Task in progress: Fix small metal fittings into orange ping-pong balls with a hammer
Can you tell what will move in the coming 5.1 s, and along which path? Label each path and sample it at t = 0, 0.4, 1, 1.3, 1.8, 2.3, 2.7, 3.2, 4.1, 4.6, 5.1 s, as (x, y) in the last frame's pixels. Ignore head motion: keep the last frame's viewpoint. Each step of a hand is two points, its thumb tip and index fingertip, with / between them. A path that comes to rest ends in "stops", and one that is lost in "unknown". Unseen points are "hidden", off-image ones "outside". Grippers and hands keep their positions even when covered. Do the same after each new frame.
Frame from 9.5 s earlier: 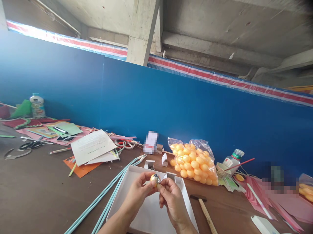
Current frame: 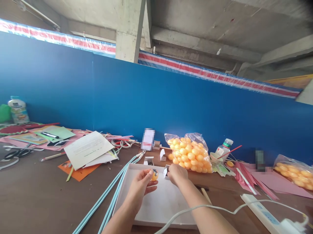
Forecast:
left hand: (154, 169)/(153, 171) (154, 169)/(153, 171) (154, 169)/(153, 171) (154, 169)/(153, 172) (153, 169)/(154, 172) (154, 171)/(155, 168) (155, 172)/(157, 168) (158, 175)/(158, 170) stops
right hand: (171, 172)/(171, 173) (172, 173)/(170, 175) (165, 172)/(165, 173) (167, 173)/(165, 171) (167, 176)/(168, 176) (166, 178)/(168, 179) stops

